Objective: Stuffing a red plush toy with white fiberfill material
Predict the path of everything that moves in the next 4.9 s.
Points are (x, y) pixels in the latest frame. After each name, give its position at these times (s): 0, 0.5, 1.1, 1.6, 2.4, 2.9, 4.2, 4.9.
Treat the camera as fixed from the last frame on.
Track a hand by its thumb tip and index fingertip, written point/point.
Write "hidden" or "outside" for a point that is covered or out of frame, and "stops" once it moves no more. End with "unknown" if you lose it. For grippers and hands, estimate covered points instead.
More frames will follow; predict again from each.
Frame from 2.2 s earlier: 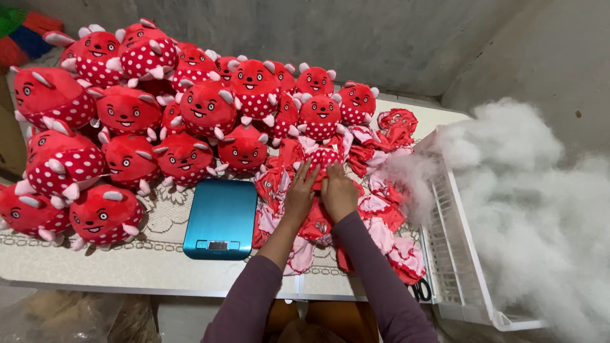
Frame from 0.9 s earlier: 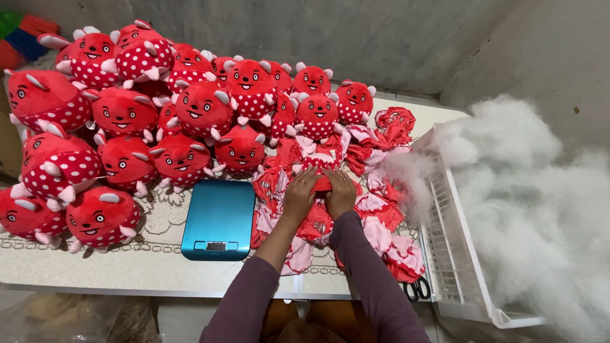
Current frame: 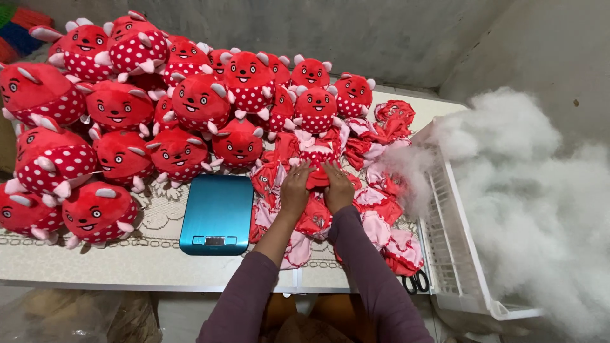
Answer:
loose clump of white fiberfill: (406, 172) (406, 172) (401, 178) (402, 189) (415, 200) (426, 205) (407, 191) (407, 191)
small tuft of white fiberfill: hidden hidden hidden hidden hidden (374, 174) (320, 172) (321, 172)
left hand: (304, 176)/(316, 168) (322, 173)/(319, 169) (375, 187)/(383, 152) (370, 187)/(381, 155) (370, 176)/(373, 171) (366, 177)/(363, 173) (316, 173)/(315, 150) (317, 170)/(317, 150)
right hand: (333, 185)/(321, 163) (346, 185)/(341, 168) (391, 173)/(390, 177) (378, 186)/(380, 171) (378, 178)/(378, 166) (403, 182)/(403, 178) (322, 182)/(319, 173) (325, 171)/(326, 161)

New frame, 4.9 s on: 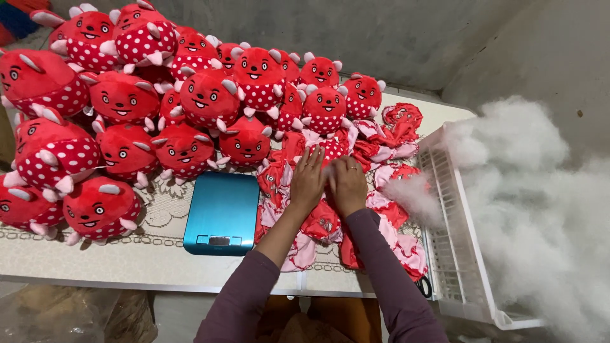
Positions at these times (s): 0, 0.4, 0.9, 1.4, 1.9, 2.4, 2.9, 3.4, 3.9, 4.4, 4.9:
left hand: (324, 171)/(325, 150) (331, 174)/(336, 154) (323, 175)/(320, 153) (326, 180)/(330, 158) (315, 174)/(314, 151) (319, 176)/(324, 156) (317, 175)/(316, 154) (323, 182)/(327, 159) (313, 183)/(321, 153) (314, 184)/(319, 155) (320, 182)/(327, 162)
right hand: (332, 172)/(334, 162) (339, 159)/(331, 144) (331, 175)/(328, 167) (337, 157)/(337, 142) (325, 180)/(321, 172) (325, 156)/(327, 135) (325, 176)/(321, 166) (329, 156)/(325, 137) (335, 167)/(325, 146) (327, 165)/(318, 142) (330, 159)/(323, 140)

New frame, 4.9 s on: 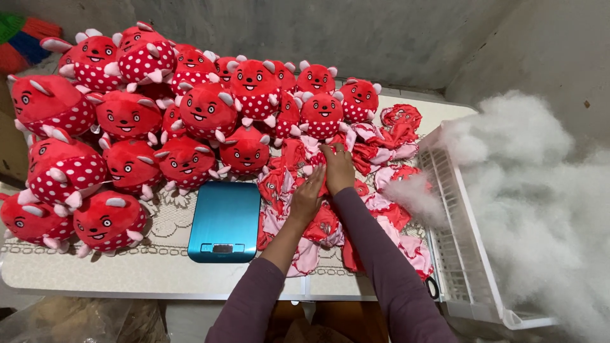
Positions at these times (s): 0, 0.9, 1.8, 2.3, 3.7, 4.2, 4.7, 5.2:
partly stuffed red polka-dot plush toy: (321, 167) (321, 169) (321, 166) (327, 165) (329, 172) (327, 171) (334, 168) (324, 168)
loose clump of white fiberfill: (416, 197) (416, 197) (416, 197) (416, 197) (416, 197) (416, 197) (428, 206) (412, 199)
left hand: (320, 188)/(326, 168) (315, 191)/(324, 162) (319, 187)/(324, 165) (322, 185)/(323, 168) (328, 191)/(332, 178) (325, 186)/(330, 177) (331, 178)/(328, 169) (375, 181)/(381, 170)
right hand: (328, 165)/(320, 147) (328, 167)/(322, 140) (333, 173)/(326, 142) (325, 189)/(326, 166) (340, 183)/(335, 166) (337, 191)/(329, 170) (394, 199)/(396, 167) (382, 191)/(387, 172)

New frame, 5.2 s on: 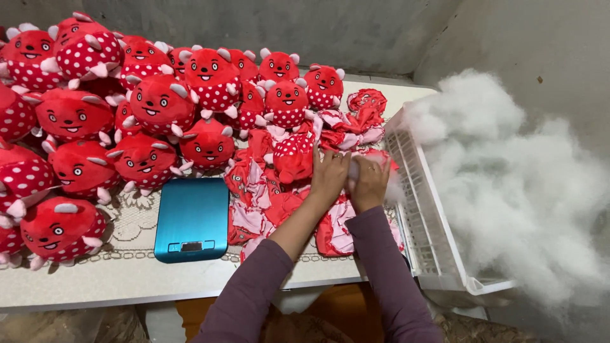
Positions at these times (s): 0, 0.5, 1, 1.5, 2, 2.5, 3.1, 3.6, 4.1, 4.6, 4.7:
small tuft of white fiberfill: hidden hidden (349, 168) (333, 162) (307, 159) (293, 175) (292, 174) (291, 173) hidden hidden hidden
left hand: (344, 166)/(348, 155) (343, 168)/(350, 150) (335, 165)/(334, 162) (328, 167)/(328, 146) (290, 174)/(285, 149) (287, 167)/(281, 149) (289, 168)/(286, 151) (288, 169)/(284, 152) (292, 174)/(296, 159) (290, 177)/(285, 149) (288, 173)/(287, 150)
right hand: (351, 176)/(355, 156) (350, 171)/(351, 160) (372, 166)/(371, 164) (326, 170)/(330, 143) (311, 164)/(305, 153) (298, 175)/(293, 168) (293, 153)/(286, 138) (292, 174)/(289, 166) (295, 158)/(284, 134) (302, 164)/(293, 139) (298, 163)/(293, 138)

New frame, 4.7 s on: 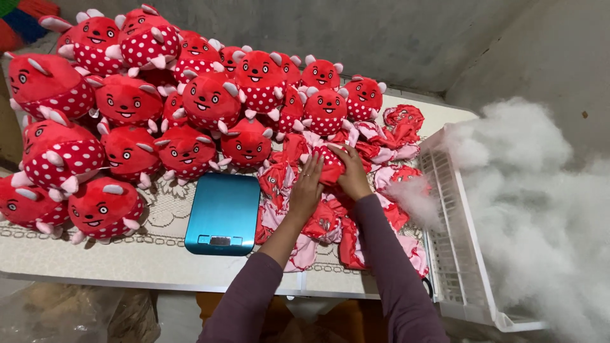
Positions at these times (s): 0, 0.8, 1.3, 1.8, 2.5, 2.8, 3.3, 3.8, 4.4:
left hand: (320, 180)/(324, 157) (319, 183)/(324, 160) (323, 183)/(325, 167) (326, 180)/(327, 169) (323, 188)/(327, 166) (325, 184)/(330, 167) (327, 183)/(330, 169) (325, 185)/(327, 176) (327, 182)/(328, 175)
right hand: (330, 171)/(329, 145) (340, 180)/(324, 151) (329, 169)/(321, 146) (333, 181)/(329, 140) (338, 174)/(326, 142) (342, 174)/(341, 155) (337, 180)/(334, 162) stops

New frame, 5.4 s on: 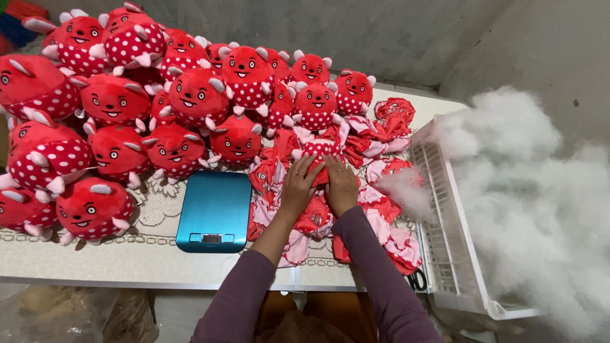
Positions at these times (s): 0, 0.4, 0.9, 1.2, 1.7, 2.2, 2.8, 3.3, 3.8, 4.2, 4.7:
loose clump of white fiberfill: (406, 191) (406, 191) (406, 191) (407, 188) (399, 188) (415, 198) (420, 197) (408, 195) stops
small tuft of white fiberfill: hidden hidden hidden hidden hidden (379, 185) (381, 184) (359, 178) (335, 164) (318, 173) (311, 176)
left hand: (318, 178)/(324, 163) (312, 175)/(317, 163) (327, 171)/(323, 154) (371, 181)/(381, 164) (367, 178)/(369, 175) (369, 177)/(373, 173) (366, 179)/(367, 178) (353, 178)/(350, 167) (319, 176)/(317, 150) (311, 171)/(309, 149) (311, 171)/(314, 154)
right hand: (331, 181)/(325, 156) (330, 170)/(324, 165) (372, 167)/(395, 155) (395, 188)/(393, 167) (371, 190)/(398, 167) (379, 195)/(391, 177) (399, 183)/(398, 179) (358, 177)/(362, 157) (340, 170)/(340, 157) (321, 181)/(319, 173) (314, 179)/(316, 171)

